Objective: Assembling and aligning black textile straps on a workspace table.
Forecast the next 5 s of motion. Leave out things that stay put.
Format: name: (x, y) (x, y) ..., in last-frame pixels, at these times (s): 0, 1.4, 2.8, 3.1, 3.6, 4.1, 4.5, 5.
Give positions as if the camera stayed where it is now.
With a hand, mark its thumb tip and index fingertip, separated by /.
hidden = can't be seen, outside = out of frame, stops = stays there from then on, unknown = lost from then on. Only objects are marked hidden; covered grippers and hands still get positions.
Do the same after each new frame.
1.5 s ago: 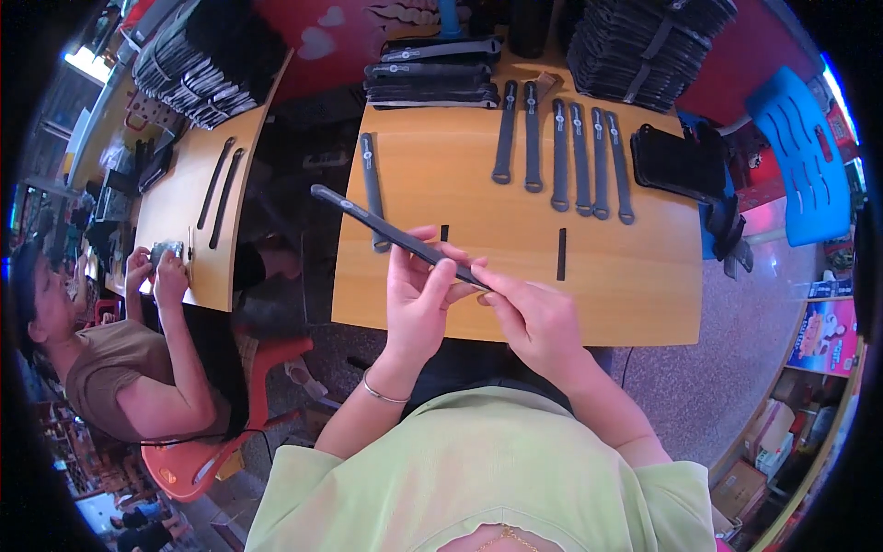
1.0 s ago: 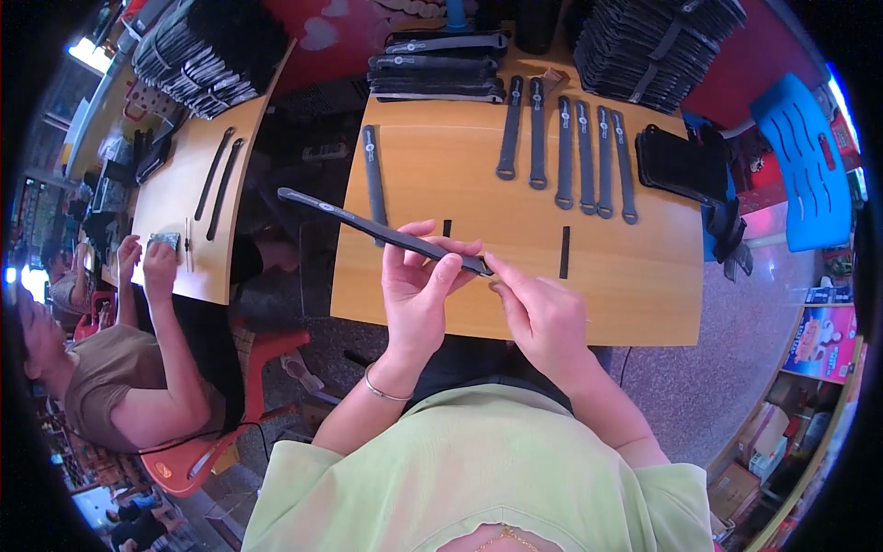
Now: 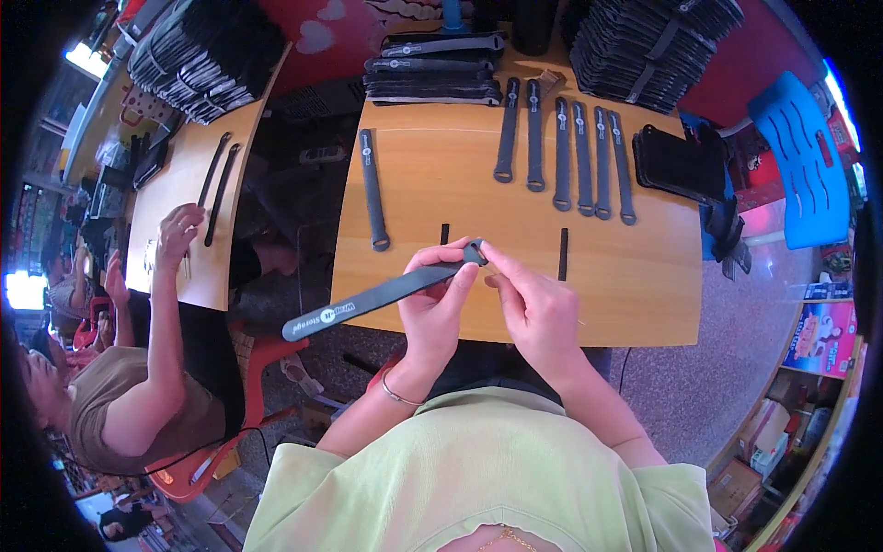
dark gray logo strap: (384, 294) (380, 288) (416, 196) (407, 209) (414, 206) (422, 202) (459, 238) (421, 231)
wooden toothpick: hidden hidden (486, 267) hidden hidden hidden hidden (508, 288)
left hand: (476, 266)/(461, 251) (475, 265)/(459, 252) (488, 271)/(468, 241) (484, 262)/(466, 251) (484, 270)/(472, 275) (486, 280)/(476, 281) (462, 335)/(456, 335) (452, 266)/(463, 250)
right hand: (510, 278)/(494, 243) (507, 277)/(501, 240) (501, 274)/(495, 263) (498, 268)/(493, 262) (498, 274)/(490, 268) (506, 253)/(504, 244) (537, 236)/(529, 217) (501, 324)/(503, 274)

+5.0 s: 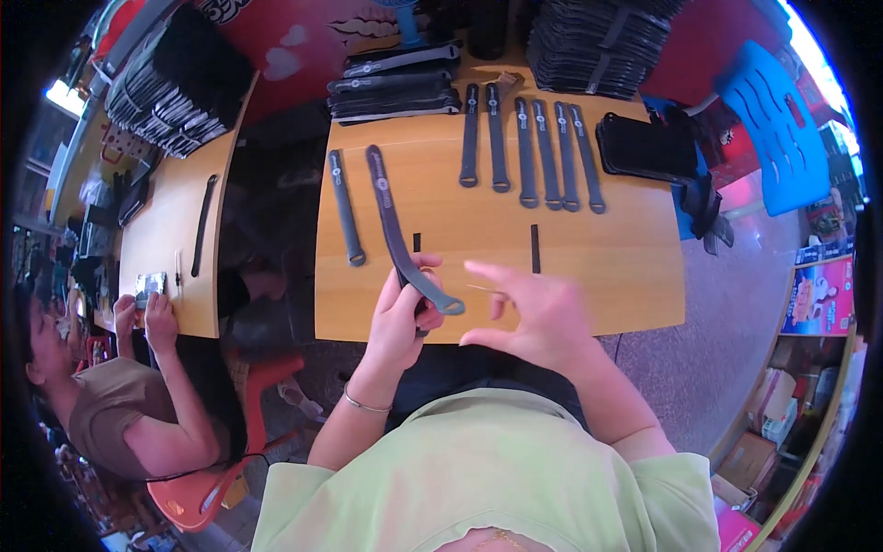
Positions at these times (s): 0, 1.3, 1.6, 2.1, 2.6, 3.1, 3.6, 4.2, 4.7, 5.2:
dark gray logo strap: (395, 241) (522, 129) (427, 166) (408, 173) (398, 184) stops
dark gray logo strap: hidden (300, 193) (340, 160) (343, 155) (310, 179) (364, 220) (363, 223) (346, 240) (345, 252) (379, 283)
wooden toothpick: (481, 288) hidden hidden (388, 209) hidden hidden hidden hidden hidden (477, 261)
left hand: (428, 273)/(437, 256) (335, 240)/(319, 241) (362, 204)/(334, 201) (359, 191)/(338, 184) (313, 195)/(338, 194) (363, 228)/(391, 209) (393, 241)/(407, 216) (428, 250)/(415, 232) (440, 248)/(422, 235) (445, 245)/(432, 232)
right hand: (478, 324)/(475, 276) (569, 114)/(573, 106) (451, 177)/(445, 168) (402, 220)/(406, 209) (399, 211)/(396, 199) (468, 269)/(450, 259) (471, 281)/(456, 249) (481, 278)/(464, 244) (485, 272)/(464, 245) (477, 261)/(478, 253)

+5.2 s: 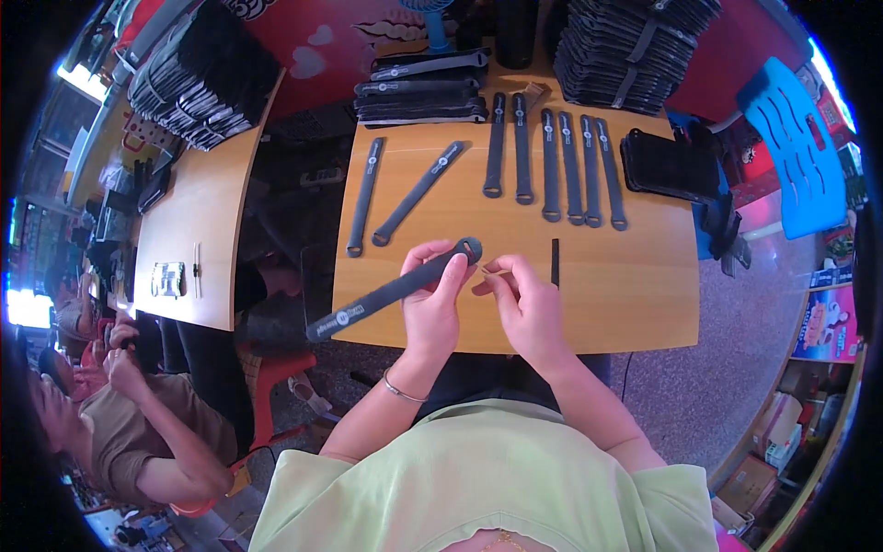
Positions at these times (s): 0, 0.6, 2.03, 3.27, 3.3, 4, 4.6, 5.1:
dark gray logo strap: (396, 290) (414, 315) (411, 222) (423, 255) (424, 259) (422, 257) (454, 251) (538, 236)
wooden toothpick: (494, 273) (476, 251) (471, 274) (479, 306) (480, 311) (517, 280) hidden hidden
left hand: (464, 256)/(451, 242) (476, 256)/(458, 245) (484, 278)/(473, 290) (479, 306)/(487, 273) (476, 300)/(486, 265) (469, 310)/(486, 291) (457, 305)/(486, 291) (531, 304)/(532, 312)
right hand: (494, 273)/(496, 265) (490, 260)/(489, 255) (496, 281)/(494, 273) (518, 303)/(510, 295) (518, 308)/(510, 300) (550, 285)/(545, 277) (645, 213)/(646, 206) (523, 347)/(531, 284)

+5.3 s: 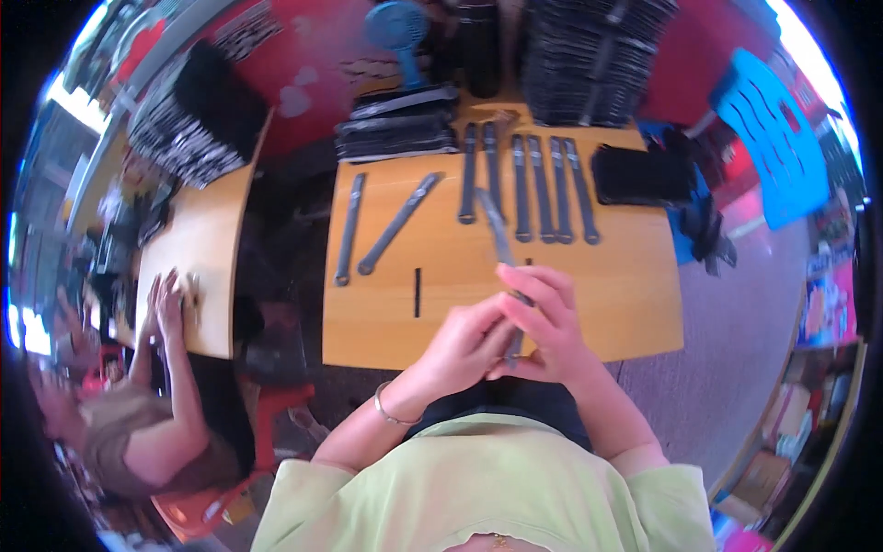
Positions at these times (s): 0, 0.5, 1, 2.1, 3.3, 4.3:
dark gray logo strap: (505, 259) (496, 294) (542, 332) (491, 337) (475, 266) (476, 268)
dark gray logo strap: hidden (567, 303) (600, 295) (635, 286) (630, 277) (630, 277)
left hand: (519, 318)/(525, 321) (534, 337)/(534, 332) (514, 347)/(513, 366) (444, 357)/(451, 375) (423, 264)/(423, 256) (426, 264)/(424, 256)
right hand: (491, 365)/(497, 296) (583, 293)/(547, 288) (651, 257)/(630, 261) (639, 304)/(631, 267) (540, 255)/(543, 251) (538, 259)/(547, 254)

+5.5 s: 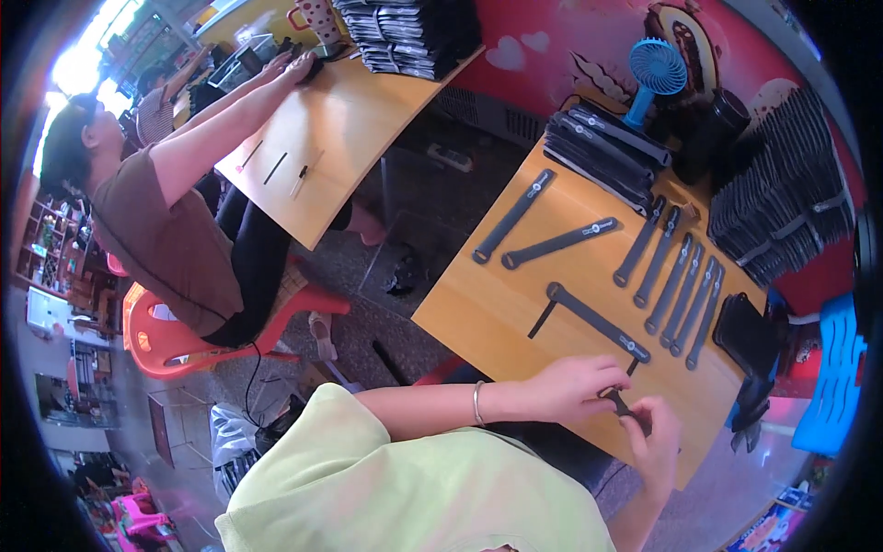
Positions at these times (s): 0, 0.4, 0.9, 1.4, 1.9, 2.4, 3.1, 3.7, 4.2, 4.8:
dark gray logo strap: (622, 407) (609, 377) (594, 358) (597, 329) stops
left hand: (611, 410)/(625, 384) (581, 355)/(583, 344) (543, 325)/(546, 320) (546, 289)/(552, 286) (547, 287)/(546, 284) stops
right hand: (627, 417)/(639, 407) (644, 411)/(649, 399) (645, 393)/(648, 381) (650, 365)/(654, 361) (649, 362)/(653, 360) (647, 360)/(652, 361) stops

